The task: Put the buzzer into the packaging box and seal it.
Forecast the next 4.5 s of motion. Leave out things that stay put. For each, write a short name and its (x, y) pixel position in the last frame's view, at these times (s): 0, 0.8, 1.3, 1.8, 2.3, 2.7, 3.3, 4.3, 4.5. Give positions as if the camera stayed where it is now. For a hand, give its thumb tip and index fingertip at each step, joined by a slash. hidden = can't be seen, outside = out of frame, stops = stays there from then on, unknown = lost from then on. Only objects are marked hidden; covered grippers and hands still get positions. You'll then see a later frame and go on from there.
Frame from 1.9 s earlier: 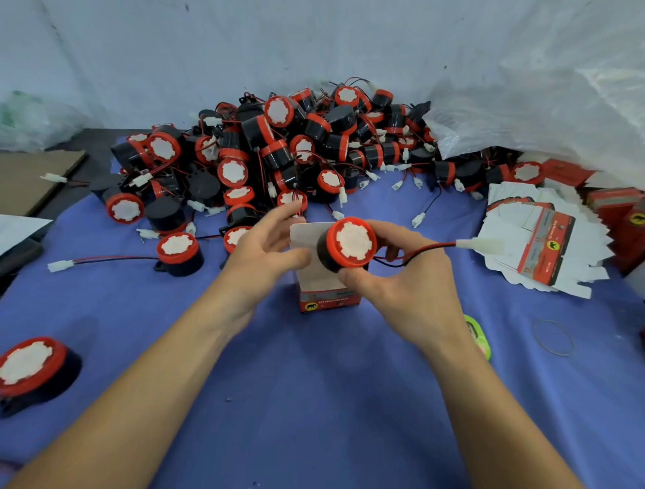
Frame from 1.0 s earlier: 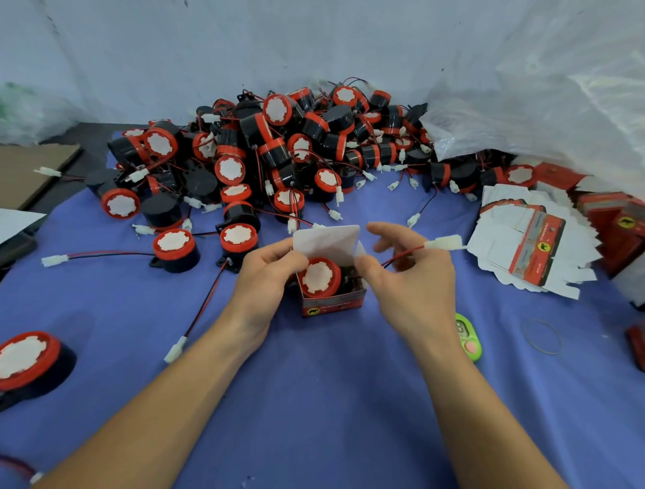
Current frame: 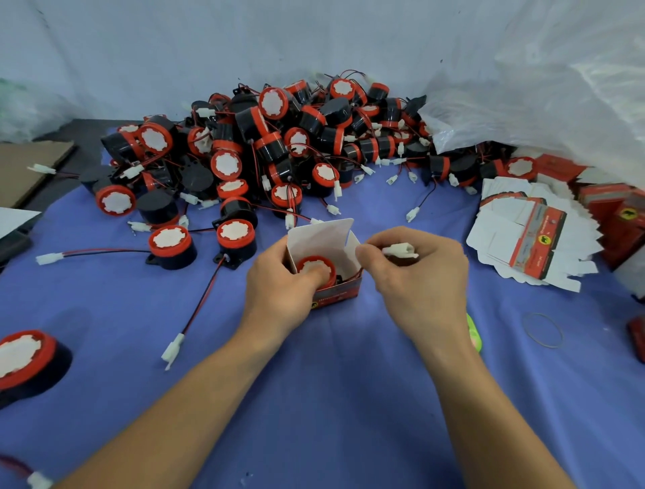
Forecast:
red and black buzzer with wire: (316, 271) (316, 273) (317, 272) (318, 274) (317, 275) (318, 275) (312, 286) hidden hidden
red cardboard packaging box: (326, 274) (324, 279) (325, 278) (325, 280) (329, 280) (328, 281) (320, 291) stops
left hand: (324, 266)/(322, 245) (324, 270)/(328, 247) (325, 269)/(327, 245) (325, 272)/(329, 245) (325, 271)/(326, 250) (326, 268)/(330, 244) (314, 231)/(310, 228) (285, 294)/(323, 272) (312, 304)/(327, 272)
right hand: (363, 247)/(361, 253) (343, 260)/(340, 276) (348, 268)/(353, 251) (351, 261)/(346, 263) (385, 251)/(358, 224) (359, 263)/(337, 245) (335, 285)/(317, 264) (357, 284)/(326, 275) (340, 290)/(322, 274)

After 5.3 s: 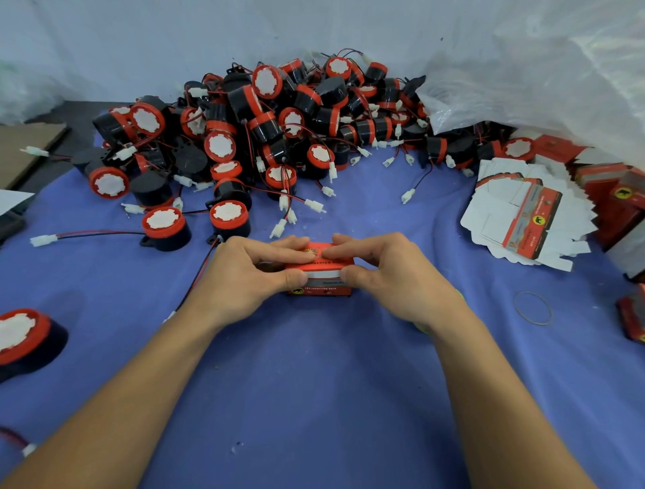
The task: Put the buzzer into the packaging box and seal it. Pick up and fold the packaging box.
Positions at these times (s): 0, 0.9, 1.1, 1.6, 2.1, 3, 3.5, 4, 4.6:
red cardboard packaging box: (321, 269) (323, 268) (322, 267) (325, 271) (405, 234) outside stops
red cardboard packaging box: (526, 219) (526, 219) (526, 219) (526, 219) (526, 219) (526, 219) (522, 218) (512, 223) (524, 192)
left hand: (305, 278)/(315, 250) (311, 260)/(313, 238) (312, 262)/(312, 230) (326, 285)/(326, 233) (415, 237)/(406, 225) (590, 279)/(599, 245) (506, 236)/(501, 213) (455, 214)/(469, 186) (424, 206)/(450, 194)
right hand: (341, 271)/(319, 251) (338, 301)/(327, 261) (350, 259)/(359, 234) (333, 283)/(354, 229) (425, 257)/(442, 220) outside (513, 259)/(516, 230) (508, 256)/(510, 252) (555, 227)/(543, 216)

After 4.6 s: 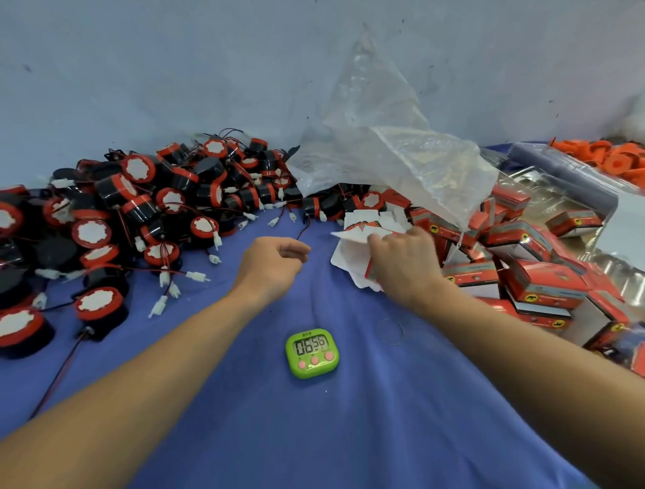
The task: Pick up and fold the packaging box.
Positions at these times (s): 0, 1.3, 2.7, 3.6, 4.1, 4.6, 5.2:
red cardboard packaging box: (369, 238) (192, 285) (227, 286) (216, 287) (238, 279) (239, 298) (224, 310)
left hand: (292, 262)/(309, 249) (182, 291)/(190, 280) (222, 311)/(232, 274) (183, 272)/(202, 253) (191, 288)/(214, 258) (201, 268)/(221, 262) (195, 269)/(197, 286)
right hand: (391, 262)/(382, 256) (199, 326)/(216, 259) (233, 294)/(265, 242) (238, 297)/(222, 271) (273, 271)/(272, 293) (274, 277)/(271, 291) (241, 270)/(240, 279)

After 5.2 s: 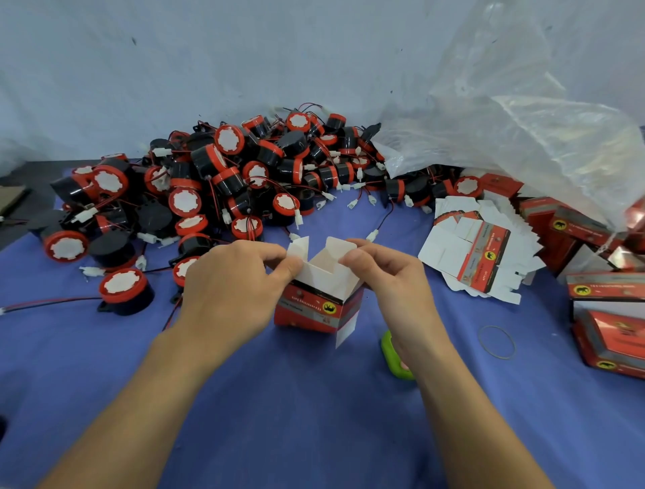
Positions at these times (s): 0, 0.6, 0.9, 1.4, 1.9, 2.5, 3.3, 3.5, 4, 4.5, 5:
red cardboard packaging box: (319, 294) (312, 296) (309, 298) (295, 277) (313, 291) (313, 297) (318, 308) (315, 309) (314, 302) (314, 302) (307, 305)
left hand: (295, 248)/(293, 266) (308, 266)/(293, 263) (298, 268)/(282, 213) (271, 268)/(292, 258) (297, 284)/(311, 251) (303, 285)/(323, 257) (309, 286)/(322, 267) (306, 286)/(320, 267) (311, 279)/(317, 267) (308, 280)/(314, 270) (309, 286)/(318, 269)
right hand: (348, 254)/(338, 263) (341, 276)/(334, 275) (339, 280)/(318, 269) (352, 241)/(330, 234) (328, 282)/(316, 271) (327, 282)/(312, 272) (337, 277)/(321, 264) (336, 286)/(318, 262) (326, 289)/(323, 267) (327, 285)/(323, 266) (318, 289)/(309, 280)

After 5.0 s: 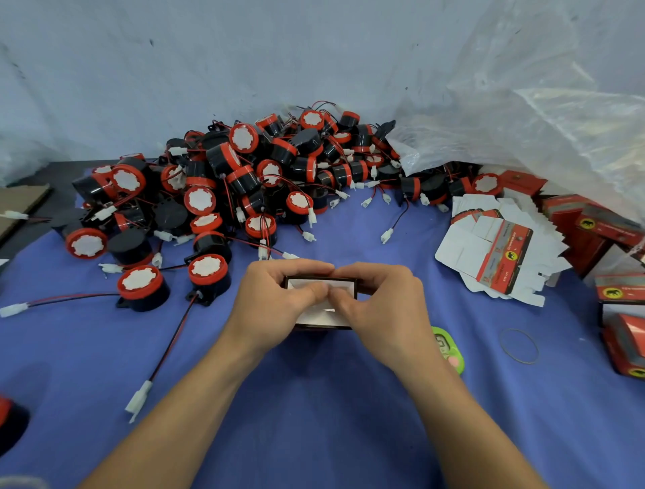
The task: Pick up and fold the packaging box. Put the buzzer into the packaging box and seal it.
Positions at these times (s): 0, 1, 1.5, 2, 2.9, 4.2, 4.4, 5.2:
red cardboard packaging box: (321, 305) (324, 300) (309, 293) (308, 292) (331, 304) stops
red and black buzzer with wire: (210, 274) (210, 274) (209, 271) (209, 268) (315, 268) (308, 261) (317, 264) (369, 247)
left hand: (324, 284)/(333, 268) (295, 258)/(290, 235) (250, 244)/(259, 230) (206, 285)/(202, 253) (351, 273)/(317, 261) (333, 242)/(316, 249) (347, 266)/(333, 248) (292, 264)/(294, 235)
right hand: (333, 288)/(324, 279) (317, 331)/(317, 315) (308, 308)/(301, 310) (322, 290)/(317, 289) (403, 250)/(411, 240) (341, 269)/(336, 253) (351, 270)/(352, 242) (381, 244)/(385, 230)

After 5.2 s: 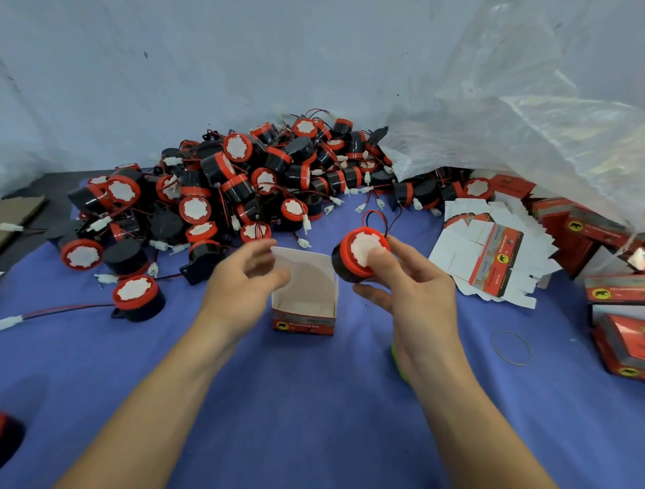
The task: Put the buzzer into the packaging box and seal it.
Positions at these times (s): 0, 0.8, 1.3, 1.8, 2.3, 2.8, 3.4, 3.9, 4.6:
red cardboard packaging box: (304, 301) (315, 312) (318, 316) (318, 317) (320, 316) (319, 317) (320, 318) (319, 318) (314, 320)
red and black buzzer with wire: (360, 254) (322, 301) (315, 312) (316, 313) (316, 310) (314, 310) (312, 314) (310, 313) (306, 320)
left hand: (286, 272)/(288, 243) (289, 286)/(301, 277) (290, 290)/(301, 278) (324, 308)/(314, 275) (333, 311)/(316, 274) (333, 323)/(320, 282) (321, 321)/(328, 281) (317, 324)/(324, 281) (322, 275)/(324, 281)
right hand: (372, 251)/(377, 236) (310, 299)/(325, 265) (343, 290)/(335, 292) (353, 288)/(333, 276) (350, 316)/(335, 312) (342, 298)/(352, 292) (343, 304)/(335, 291) (353, 293)/(323, 290) (318, 317)/(315, 296)

